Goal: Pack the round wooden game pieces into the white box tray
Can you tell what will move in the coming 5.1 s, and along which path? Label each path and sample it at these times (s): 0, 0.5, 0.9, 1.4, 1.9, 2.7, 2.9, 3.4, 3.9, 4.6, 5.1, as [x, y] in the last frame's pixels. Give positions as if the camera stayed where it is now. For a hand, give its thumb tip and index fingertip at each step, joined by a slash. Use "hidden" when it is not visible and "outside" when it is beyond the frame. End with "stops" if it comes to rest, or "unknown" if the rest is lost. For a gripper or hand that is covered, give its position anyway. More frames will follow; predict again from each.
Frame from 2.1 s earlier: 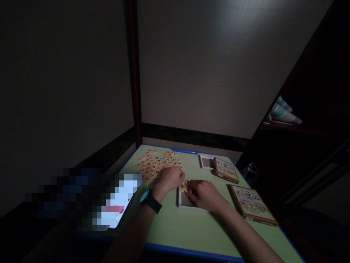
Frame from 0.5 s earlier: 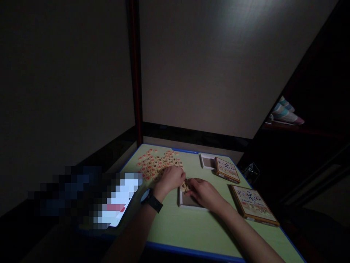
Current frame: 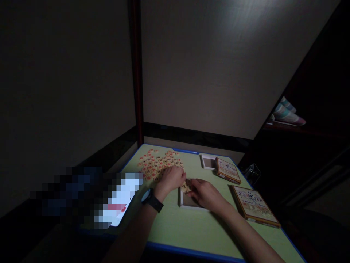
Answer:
round wooden game piece: hidden hidden hidden [182, 161] [181, 160] [195, 196] [196, 196] [186, 196] stops
left hand: [184, 173]/[182, 177] [182, 170]/[180, 174] [170, 165]/[170, 167] [167, 167]/[169, 168] [175, 167]/[175, 169] [180, 178]/[183, 182] [180, 178]/[183, 183] [181, 177]/[183, 182] [181, 176]/[183, 182] [169, 162]/[172, 159] [174, 164]/[173, 160]
right hand: [191, 193]/[189, 190] [191, 192]/[190, 190] [195, 178]/[196, 181] [184, 163]/[180, 161] [184, 161]/[180, 158] [198, 199]/[198, 200] [201, 200]/[198, 200] [189, 201]/[184, 198] [189, 199]/[184, 191] [194, 184]/[192, 183] [193, 183]/[191, 183]

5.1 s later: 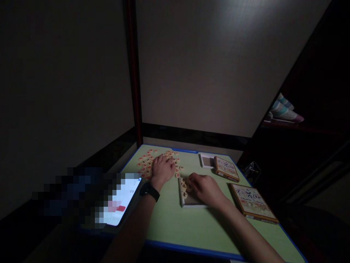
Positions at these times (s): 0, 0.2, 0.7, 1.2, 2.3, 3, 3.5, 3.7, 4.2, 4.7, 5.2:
round wooden game piece: hidden hidden hidden hidden [167, 153] [191, 192] [186, 193] stops
left hand: [173, 164]/[172, 160] [173, 163]/[171, 163] [173, 163]/[172, 163] [170, 163]/[170, 160] [157, 155]/[161, 154] [180, 173]/[183, 176] [180, 176]/[184, 177] stops
right hand: [192, 182]/[190, 182] [191, 183]/[189, 184] [191, 184]/[190, 186] [191, 181]/[190, 183] [169, 157]/[167, 156] [195, 197]/[188, 195] [187, 199]/[183, 192] [186, 200]/[184, 192] [187, 199]/[184, 197] stops

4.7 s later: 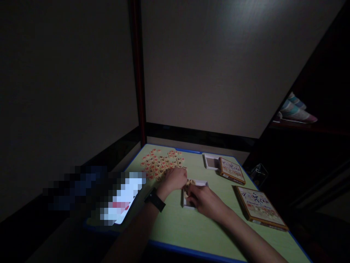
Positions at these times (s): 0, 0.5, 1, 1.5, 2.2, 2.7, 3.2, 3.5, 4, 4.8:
left hand: [184, 176]/[187, 179] [184, 176]/[186, 179] [183, 177]/[186, 180] [184, 178]/[187, 180] [184, 171]/[185, 173] [183, 168]/[183, 166] [180, 166]/[183, 164] [174, 160]/[177, 159] [154, 157]/[159, 158] [150, 162]/[154, 161]
right hand: [192, 199]/[187, 197] [192, 199]/[187, 196] [193, 199]/[187, 196] [193, 199]/[187, 197] [197, 198]/[192, 196] [206, 174]/[203, 169] [205, 176]/[200, 171] [206, 176]/[201, 170] [206, 176]/[201, 171] [200, 180]/[197, 180]

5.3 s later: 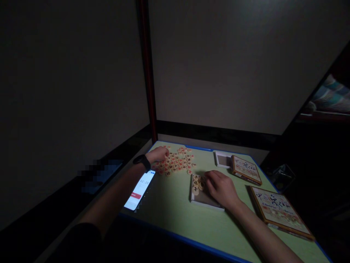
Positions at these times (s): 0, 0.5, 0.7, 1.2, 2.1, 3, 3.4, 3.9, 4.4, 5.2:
round wooden game piece: hidden hidden hidden [190, 153] [210, 169] [205, 172] [204, 175] [204, 192] [201, 193] [200, 192]
left hand: [162, 158]/[167, 157] [168, 159]/[170, 158] [169, 159]/[170, 158] [189, 158]/[189, 157] [206, 171]/[208, 172] [205, 171]/[205, 167] [202, 169]/[205, 167] [192, 167]/[195, 168] [193, 170]/[194, 172] [193, 176]/[198, 173]
right hand: [208, 178]/[205, 179] [208, 179]/[205, 180] [208, 179]/[204, 179] [208, 171]/[207, 169] [211, 170]/[209, 166] [205, 174]/[203, 169] [204, 177]/[202, 172] [206, 195]/[202, 194] [204, 195]/[198, 190] [203, 197]/[198, 188]

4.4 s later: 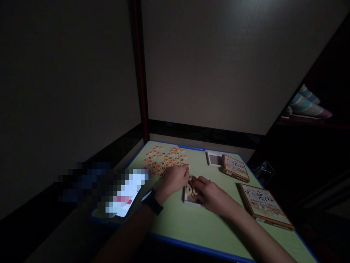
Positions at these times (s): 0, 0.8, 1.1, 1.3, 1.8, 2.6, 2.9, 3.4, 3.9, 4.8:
round wooden game piece: hidden hidden hidden hidden hidden hidden hidden hidden [164, 151] [184, 160]
round wooden game piece: hidden hidden hidden hidden hidden hidden [168, 150] [167, 149] [172, 153] [182, 161]
left hand: [186, 170]/[187, 173] [187, 177]/[192, 173] [187, 176]/[191, 173] [187, 177]/[191, 178] [187, 177]/[190, 177] [193, 177]/[190, 177] [193, 176]/[192, 178] [193, 175]/[192, 177] [191, 173]/[190, 175] [182, 156]/[183, 158]
right hand: [198, 195]/[191, 191] [197, 197]/[192, 189] [194, 197]/[192, 187] [194, 196]/[191, 185] [198, 183]/[199, 182] [179, 156]/[175, 158] [172, 155]/[170, 157] [168, 153]/[165, 151] [167, 157]/[164, 156] [185, 161]/[181, 160]

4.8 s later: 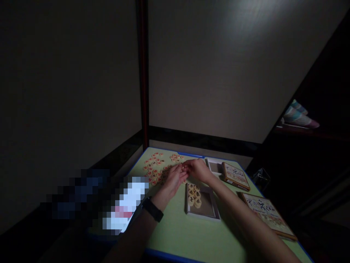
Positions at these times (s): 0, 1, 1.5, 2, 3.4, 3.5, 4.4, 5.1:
round wooden game piece: [185, 168] [194, 205] [192, 207] hidden [191, 207] stops
round wooden game piece: [184, 169] [192, 176] [192, 176] [193, 177] [191, 176] [190, 176] hidden hidden
left hand: [184, 164]/[185, 166] [194, 173]/[192, 175] [193, 173]/[193, 176] [196, 175]/[194, 177] [191, 177]/[188, 186] [191, 178]/[188, 187] [190, 182]/[190, 190] [187, 177]/[186, 181]
right hand: [186, 169]/[182, 168] [195, 208]/[194, 213] [194, 211]/[188, 212] unknown

